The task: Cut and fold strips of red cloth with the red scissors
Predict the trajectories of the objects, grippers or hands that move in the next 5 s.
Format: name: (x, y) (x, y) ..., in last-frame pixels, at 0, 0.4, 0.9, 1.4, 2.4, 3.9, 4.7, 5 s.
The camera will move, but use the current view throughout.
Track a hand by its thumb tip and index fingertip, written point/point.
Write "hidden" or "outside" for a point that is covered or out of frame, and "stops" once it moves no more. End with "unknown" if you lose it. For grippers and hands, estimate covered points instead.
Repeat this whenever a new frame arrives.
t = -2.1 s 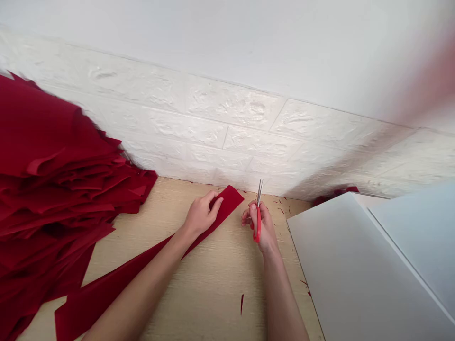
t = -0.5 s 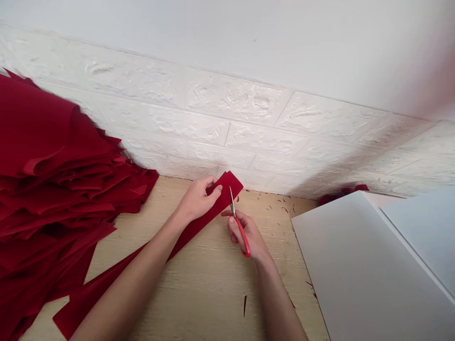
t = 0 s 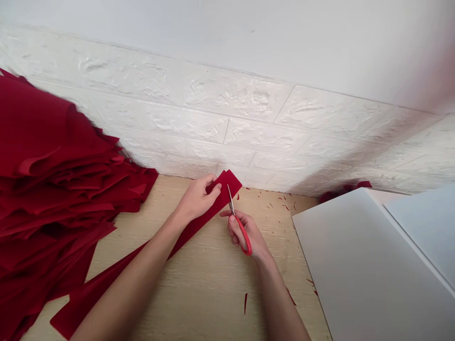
red-handled scissors: (238, 222) (238, 221) (239, 221) (249, 216) (249, 222) stops
long red cloth strip: (141, 252) (141, 252) (142, 251) (138, 253) (151, 246) stops
left hand: (221, 185)/(219, 191) (221, 185)/(217, 193) (219, 185)/(217, 190) (218, 182)/(218, 187) (230, 187)/(227, 196) (231, 186)/(226, 197) (232, 187)/(229, 198) (233, 187)/(230, 198)
right hand: (228, 213)/(220, 218) (229, 213)/(222, 218) (230, 215)/(223, 219) (251, 222)/(250, 207) (238, 182)/(227, 183) (235, 185)/(236, 187) stops

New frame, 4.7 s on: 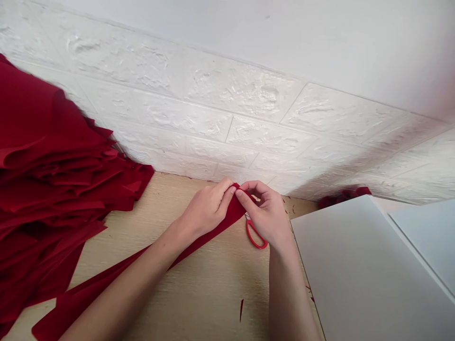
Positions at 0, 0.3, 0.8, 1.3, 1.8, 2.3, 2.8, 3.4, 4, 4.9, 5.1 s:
long red cloth strip: (144, 254) (143, 254) (148, 253) (181, 249) (184, 257) (184, 256) (181, 257) (181, 257) (179, 251) (193, 247) (144, 260)
left hand: (233, 189)/(230, 200) (234, 189)/(230, 201) (237, 187)/(234, 202) (238, 188)/(238, 203) (237, 189)/(235, 205) (237, 187)/(238, 203) (234, 189)/(233, 202) (236, 190)/(237, 200) (226, 180)/(225, 191) (243, 171)/(240, 182) (241, 170)/(239, 180)
right hand: (236, 189)/(237, 193) (239, 187)/(238, 191) (244, 189)/(241, 192) (243, 193)/(242, 196) (240, 190)/(237, 194) (241, 191)/(238, 193) (241, 189)/(235, 192) (239, 189)/(241, 183) (241, 190)/(238, 185) (263, 186)/(253, 185) (256, 189)/(252, 204)

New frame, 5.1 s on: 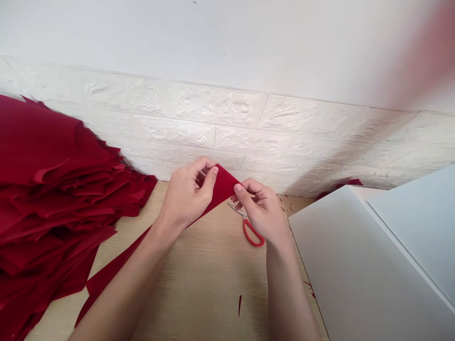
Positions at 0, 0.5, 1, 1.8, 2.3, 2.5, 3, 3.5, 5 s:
red-handled scissors: (247, 223) (247, 223) (247, 223) (247, 223) (247, 223) (247, 223) (247, 223) (247, 223) (246, 234)
long red cloth strip: (141, 242) (144, 239) (148, 247) (148, 245) (185, 237) (153, 253) (157, 251) (139, 256) (112, 269)
left hand: (218, 170)/(219, 179) (220, 176)/(223, 183) (232, 189)/(233, 197) (233, 196)/(235, 205) (188, 221)/(178, 233) unknown
right hand: (233, 185)/(234, 199) (238, 183)/(234, 179) (236, 186)/(242, 201) (232, 191)/(242, 207) (253, 183)/(262, 208) (245, 181)/(249, 204) (218, 194)/(223, 205) (220, 192)/(224, 201) (242, 240)/(248, 237)

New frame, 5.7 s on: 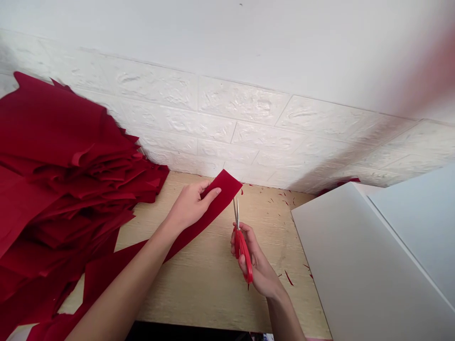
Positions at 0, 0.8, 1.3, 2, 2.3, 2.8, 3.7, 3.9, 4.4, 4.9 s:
left hand: (221, 189)/(221, 194) (226, 196)/(221, 206) (225, 198)/(218, 209) (226, 200)/(218, 210) (227, 200)/(220, 210) (227, 198)/(220, 208) (226, 200)/(215, 210) (226, 201)/(215, 210) (227, 205)/(220, 214) (227, 207)/(221, 216)
right hand: (233, 253)/(234, 226) (235, 251)/(231, 228) (239, 249)/(232, 228) (240, 247)/(232, 228) (237, 246)/(231, 228) (229, 244)/(230, 227) (229, 241)/(228, 231) (228, 242)/(228, 232) (229, 239)/(227, 233) (231, 233)/(227, 232)

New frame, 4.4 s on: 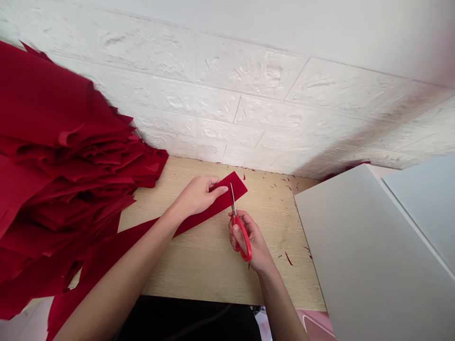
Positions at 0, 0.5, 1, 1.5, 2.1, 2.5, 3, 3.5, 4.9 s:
long red cloth strip: (144, 230) (144, 232) (144, 233) (143, 234) (143, 235) (145, 235) (143, 237) stops
left hand: (229, 189)/(222, 198) (230, 191)/(224, 201) (230, 192)/(225, 201) (229, 193)/(226, 202) (230, 194)/(227, 204) (231, 192)/(226, 203) (230, 194)/(225, 205) (232, 197)/(222, 206) (237, 201)/(232, 212)
right hand: (231, 223)/(230, 217) (233, 217)/(229, 216) (236, 215)/(232, 215) (231, 216)/(231, 216) (231, 216)/(232, 214) (231, 217)/(232, 215) (229, 217)/(232, 216) (232, 212)/(234, 215) (231, 220)/(236, 212)

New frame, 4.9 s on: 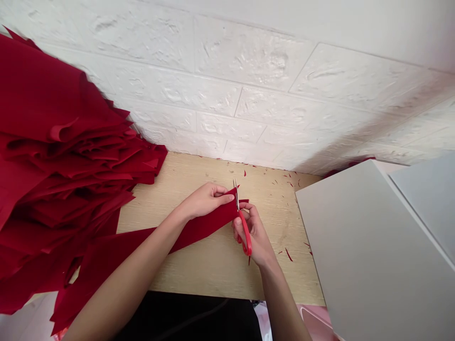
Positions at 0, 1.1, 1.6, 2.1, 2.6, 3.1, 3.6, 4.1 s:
red-handled scissors: (242, 218) (240, 218) (240, 217) (250, 219) (242, 222) (242, 221) (244, 216) (268, 213)
left hand: (238, 198)/(232, 209) (235, 197)/(231, 208) (238, 198)/(230, 210) (239, 197)/(232, 210) (238, 199)/(231, 211) (238, 198)/(233, 209) (239, 199)/(232, 211) (247, 213)/(244, 197)
right hand: (231, 217)/(236, 209) (229, 215)/(234, 211) (232, 212)/(238, 210) (245, 214)/(247, 211) (235, 217)/(236, 212) (235, 217)/(234, 211) (239, 209)/(241, 209) (260, 209)/(269, 206)

